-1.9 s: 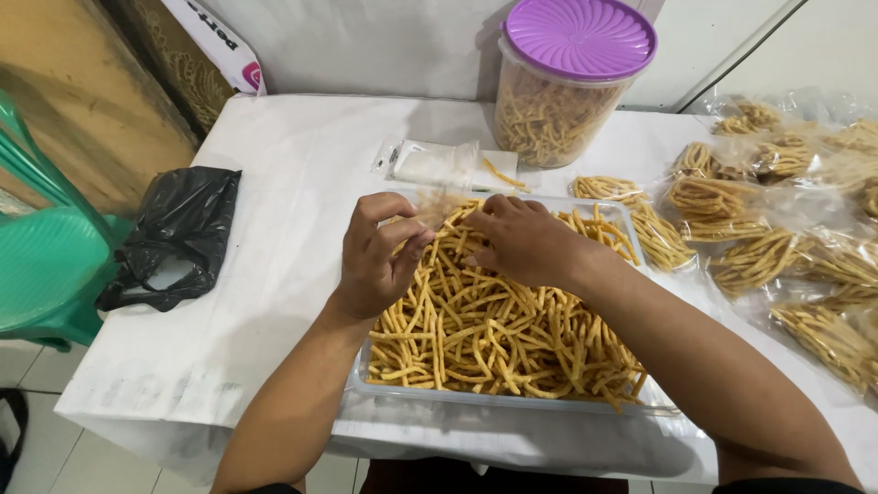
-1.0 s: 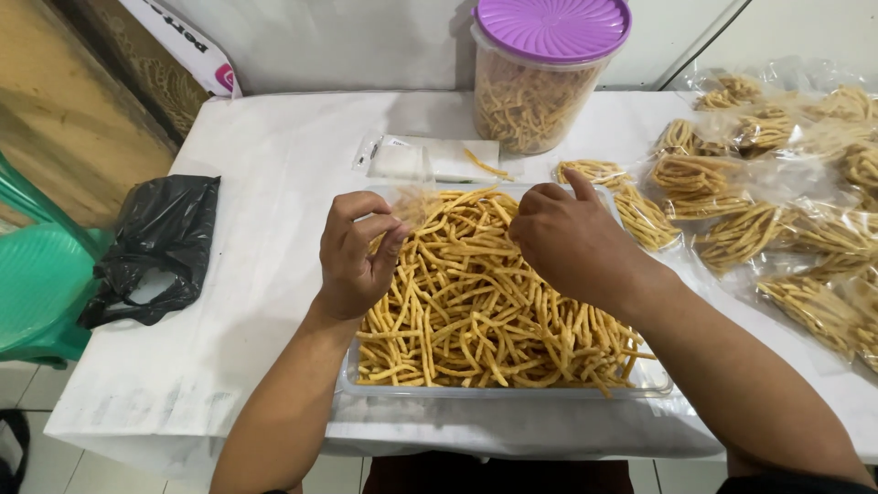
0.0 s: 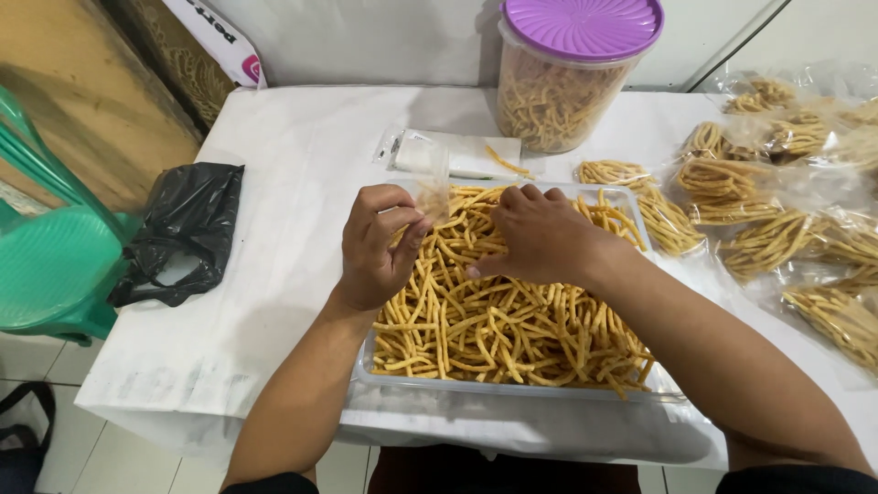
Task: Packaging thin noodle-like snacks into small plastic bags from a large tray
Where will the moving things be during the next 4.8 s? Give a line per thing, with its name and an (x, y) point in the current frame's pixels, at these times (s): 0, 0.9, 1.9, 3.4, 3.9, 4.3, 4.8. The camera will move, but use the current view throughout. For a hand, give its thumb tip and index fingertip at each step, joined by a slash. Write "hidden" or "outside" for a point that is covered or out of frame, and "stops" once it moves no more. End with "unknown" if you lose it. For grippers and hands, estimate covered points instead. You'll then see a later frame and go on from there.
bunch of yellow snack sticks: hidden hidden hidden (502, 249) (541, 215) (546, 196) (567, 241)
right hand: (465, 278)/(504, 228) (460, 296)/(493, 241) (477, 287)/(484, 248) (512, 279)/(530, 251) (541, 251)/(534, 234) (537, 230)/(548, 211) (556, 260)/(541, 232)

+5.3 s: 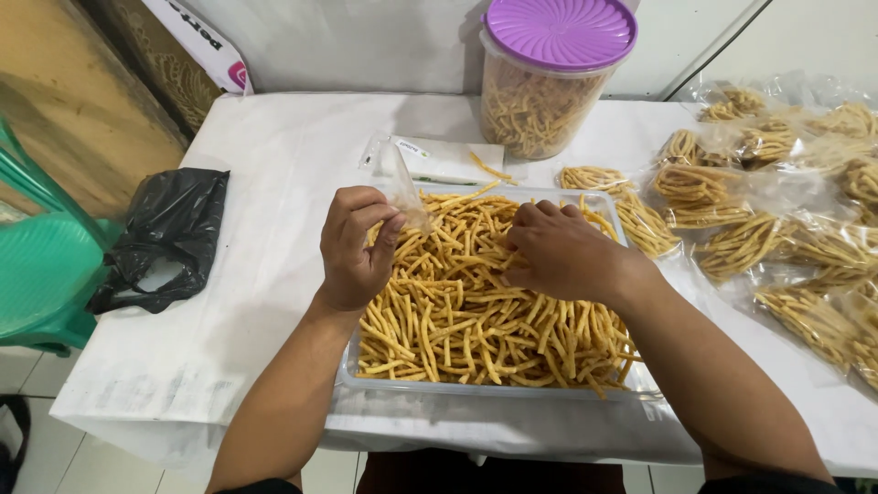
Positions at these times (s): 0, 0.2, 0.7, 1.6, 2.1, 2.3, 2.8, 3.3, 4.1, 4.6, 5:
small clear plastic bag: (402, 191) (408, 192) (421, 188) (513, 199) (549, 220) (564, 228) (574, 235) (583, 241) (577, 252) (543, 260) (539, 260)
bunch of yellow snack sticks: (510, 255) (508, 255) (554, 203) (620, 162) (612, 169) (612, 170) (611, 180) (601, 190) (581, 223) (540, 266) (532, 269)
left hand: (398, 216)/(395, 211) (400, 218)/(397, 212) (418, 197)/(412, 201) (523, 249)/(519, 242) (552, 259)/(541, 257) (562, 260)/(552, 256) (578, 259)/(564, 258) (574, 260)/(571, 253) (580, 261)/(573, 255) (569, 237)/(556, 235) (565, 232)/(562, 231)
right hand: (506, 283)/(519, 257) (507, 280)/(515, 259) (544, 200)/(531, 209) (623, 132)/(625, 103) (618, 135)/(622, 110) (620, 138)/(627, 113) (631, 140)/(636, 126) (619, 145)/(629, 130) (578, 160)/(587, 145) (572, 180)/(560, 168) (625, 182)/(601, 164)

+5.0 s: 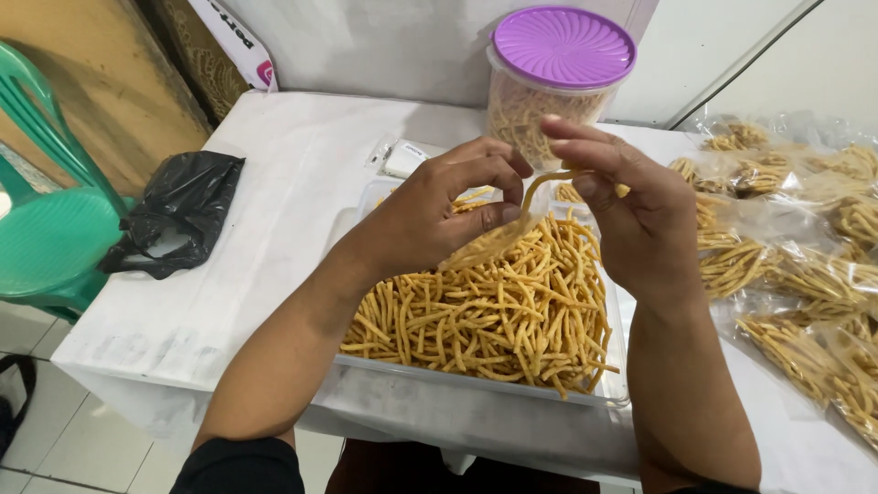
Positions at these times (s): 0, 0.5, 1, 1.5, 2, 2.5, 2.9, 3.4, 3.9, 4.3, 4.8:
small clear plastic bag: (494, 236) (488, 227) (498, 244) (525, 245) (508, 222) (437, 198) (440, 191) (453, 208) (472, 218) (445, 213) (421, 217)
bunch of yellow snack sticks: (487, 244) (482, 244) (493, 254) (513, 256) (498, 252) (439, 214) (440, 207) (453, 221) (466, 229) (445, 219) (425, 224)
single short yellow snack stick: hidden hidden (629, 324) (629, 324) (629, 324) (629, 324) (629, 324) (629, 324) (629, 324) (623, 303) (616, 279)
left hand: (519, 212)/(517, 211) (503, 191)/(495, 192) (520, 232)/(525, 146) (521, 271)/(528, 244) (507, 295)/(518, 246) (454, 208)/(456, 176) (458, 215)/(470, 162) (463, 224)/(481, 200) (452, 265)/(463, 245) (438, 243)/(443, 210) (421, 243)/(424, 215)
right hand: (575, 170)/(554, 151) (585, 188)/(562, 168) (535, 214)/(556, 217) (592, 156)/(608, 191) (541, 135)/(561, 153) (489, 241)/(489, 240) (471, 256)/(465, 259) (479, 245)/(479, 247) (626, 237)/(622, 239) (627, 328)/(624, 333) (630, 295)/(632, 296)

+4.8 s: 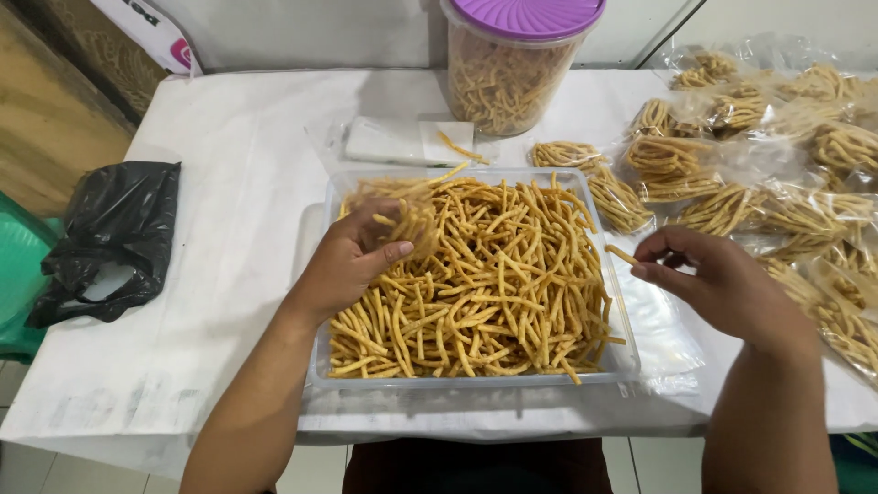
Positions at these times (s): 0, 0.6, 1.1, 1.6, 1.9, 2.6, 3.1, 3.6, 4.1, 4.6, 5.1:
small clear plastic bag: (402, 217) (395, 209) (401, 213) (402, 212) (401, 212) (421, 220) (428, 218) (427, 218) stops
bunch of yellow snack sticks: (407, 224) (400, 213) (406, 217) (405, 218) (404, 217) (419, 227) (425, 228) (424, 228) (420, 229) (418, 233) hidden
bunch of yellow snack sticks: hidden hidden hidden (486, 264) (510, 228) (548, 139) (494, 50) (452, 117) (441, 115) (414, 130) (409, 160)
left hand: (407, 246)/(405, 214) (403, 235)/(397, 201) (409, 239)/(404, 208) (408, 239)/(403, 205) (408, 239)/(406, 207) (424, 272)/(430, 230) (427, 277)/(429, 241) (428, 275)/(428, 239) (426, 272)/(424, 236) stops
right hand: (636, 270)/(637, 270) (505, 303)/(524, 271) (478, 313)/(504, 278) (492, 280)/(502, 266) (508, 233)/(504, 238) (528, 158)/(528, 130) (449, 87)/(476, 39) (411, 152)/(428, 127) (402, 155)/(417, 112) (386, 154)/(394, 113) (384, 140)/(393, 108)

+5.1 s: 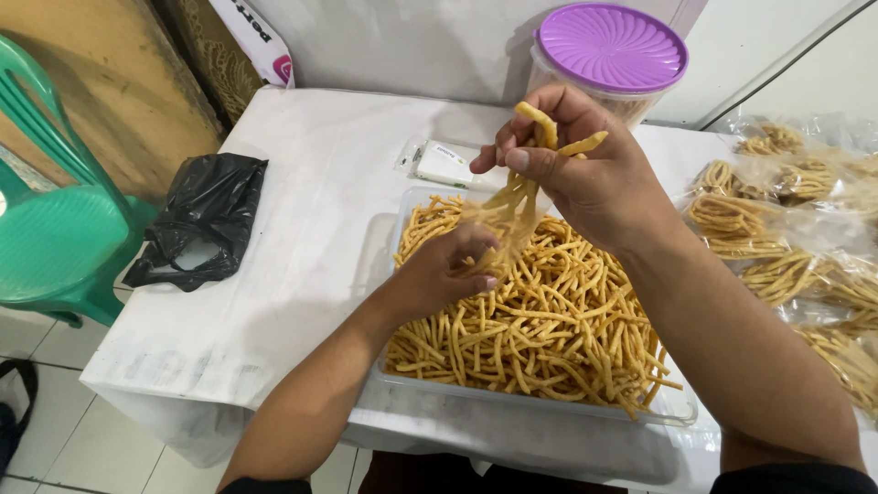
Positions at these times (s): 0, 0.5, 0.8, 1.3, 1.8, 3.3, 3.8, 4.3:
small clear plastic bag: (499, 233) (487, 235) (483, 235) (491, 240) (500, 240) (489, 247) (489, 244) (489, 251)
bunch of yellow snack sticks: (527, 176) (487, 232) (482, 235) (490, 243) (500, 242) hidden hidden hidden
left hand: (498, 283)/(498, 249) (501, 284)/(481, 272) (500, 284)/(476, 277) (499, 276)/(501, 233) (493, 272)/(495, 227) (496, 286)/(497, 239) (494, 283)/(498, 236) (489, 280)/(505, 265)
right hand: (508, 156)/(521, 131) (553, 122)/(553, 90) (519, 152)/(531, 138) (507, 185)/(498, 176) (513, 189)/(502, 186) (471, 219)/(462, 234) (496, 214)/(531, 205) (514, 202)/(521, 199)

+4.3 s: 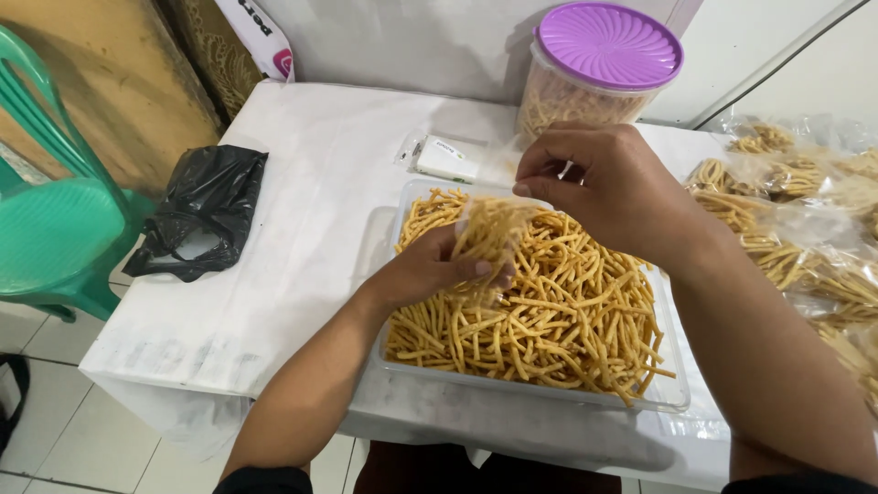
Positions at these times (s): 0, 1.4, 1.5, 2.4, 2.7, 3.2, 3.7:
small clear plastic bag: (491, 239) (508, 236) (510, 243) (514, 231) (511, 248) (502, 229) (525, 232)
left hand: (491, 267)/(506, 254) (501, 291)/(509, 250) (500, 286)/(510, 256) (501, 287)/(511, 259) (503, 296)/(519, 242) (492, 271)/(488, 253) (492, 274)/(501, 257)
right hand: (517, 190)/(523, 187) (532, 237)/(529, 200) (525, 241)/(522, 213) (550, 203)/(553, 229) (512, 245)/(500, 235) (524, 199)/(516, 195) (569, 194)/(551, 190)

